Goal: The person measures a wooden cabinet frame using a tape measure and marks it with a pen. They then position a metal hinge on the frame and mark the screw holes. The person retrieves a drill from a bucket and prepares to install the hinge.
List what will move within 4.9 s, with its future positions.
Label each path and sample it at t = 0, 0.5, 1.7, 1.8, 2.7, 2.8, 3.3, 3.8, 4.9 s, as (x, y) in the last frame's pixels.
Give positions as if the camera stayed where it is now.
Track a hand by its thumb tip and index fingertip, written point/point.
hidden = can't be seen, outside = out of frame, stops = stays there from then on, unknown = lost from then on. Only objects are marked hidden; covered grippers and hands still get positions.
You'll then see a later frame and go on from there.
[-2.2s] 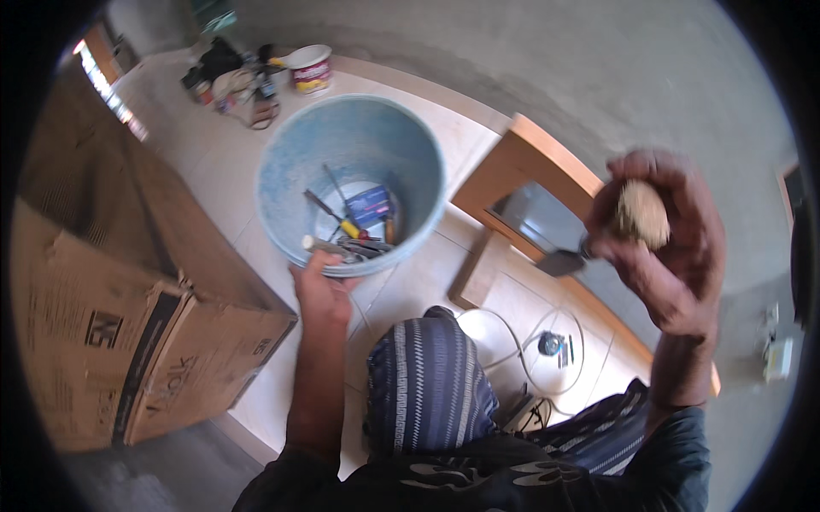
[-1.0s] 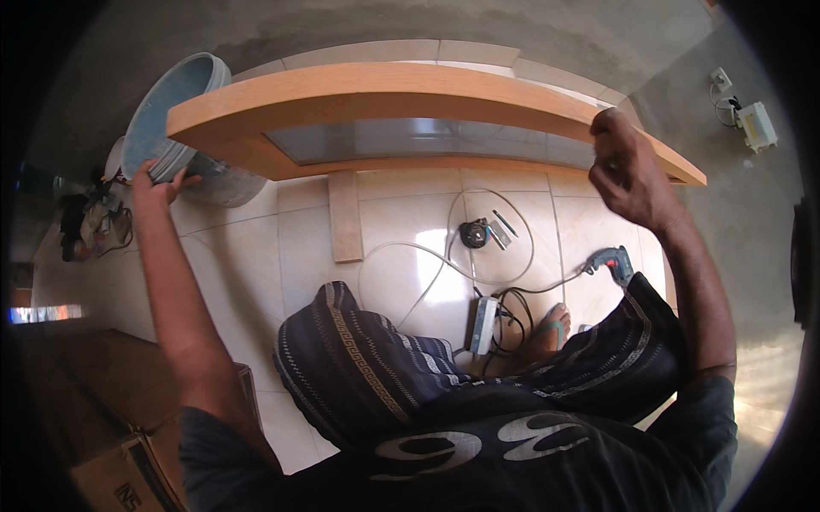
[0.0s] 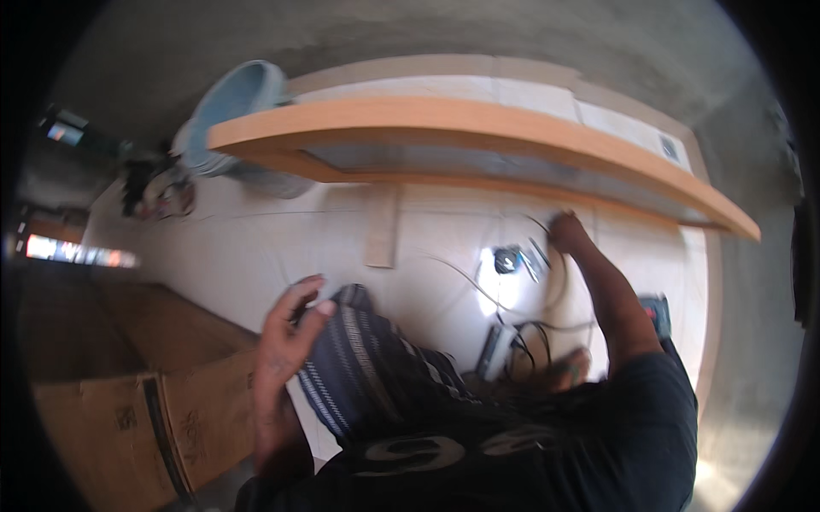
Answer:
left hand: (334, 308)/(330, 285) (351, 340)/(328, 316) (299, 496)/(311, 478) (278, 478)/(292, 458) unknown
right hand: (557, 239)/(556, 235) (550, 255)/(556, 238) (181, 361)/(268, 326) (178, 351)/(277, 319) (195, 74)/(230, 78) (195, 80)/(228, 85) (183, 102)/(206, 99) (123, 161)/(137, 158) unknown

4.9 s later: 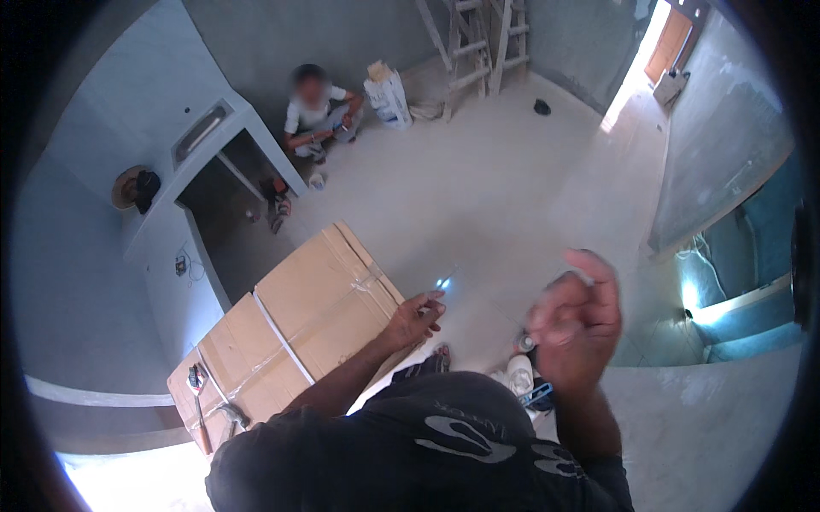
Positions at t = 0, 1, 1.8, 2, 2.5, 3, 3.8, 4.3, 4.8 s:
left hand: (441, 310)/(439, 297) (475, 279)/(470, 275) (528, 156)/(521, 159) (579, 126)/(573, 127) (594, 140)/(591, 141) (611, 111)/(609, 114) (657, 41)/(660, 43) (646, 56)/(642, 52) (635, 70)/(631, 70)
right hand: (541, 323)/(577, 235) (591, 285)/(592, 286) (638, 177)/(637, 181) (630, 253)/(630, 259) (656, 202)/(655, 206) (667, 178)/(666, 182) (658, 56)/(657, 58) (650, 75)/(649, 76) (669, 130)/(670, 132)

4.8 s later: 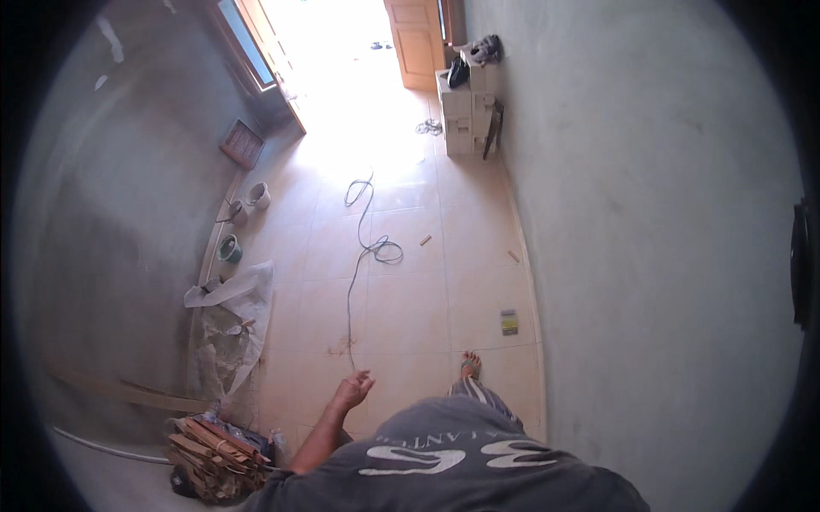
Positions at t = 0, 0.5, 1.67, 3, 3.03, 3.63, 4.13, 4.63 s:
black phone: hidden hidden hidden (446, 40) (446, 40) (446, 41) (447, 15) outside
left hand: (375, 387)/(367, 377) (368, 338)/(366, 342) (361, 132)/(359, 138) (389, 56)/(387, 59) (391, 55)/(388, 58) (401, 56)/(399, 58) (397, 50)/(400, 51) (385, 0)/(392, 0)
right hand: (551, 460)/(553, 459) (512, 222)/(512, 228) (424, 97)/(426, 104) (451, 49)/(450, 51) (450, 50)/(450, 51) (447, 47)/(448, 47) (448, 23)/(451, 24) outside

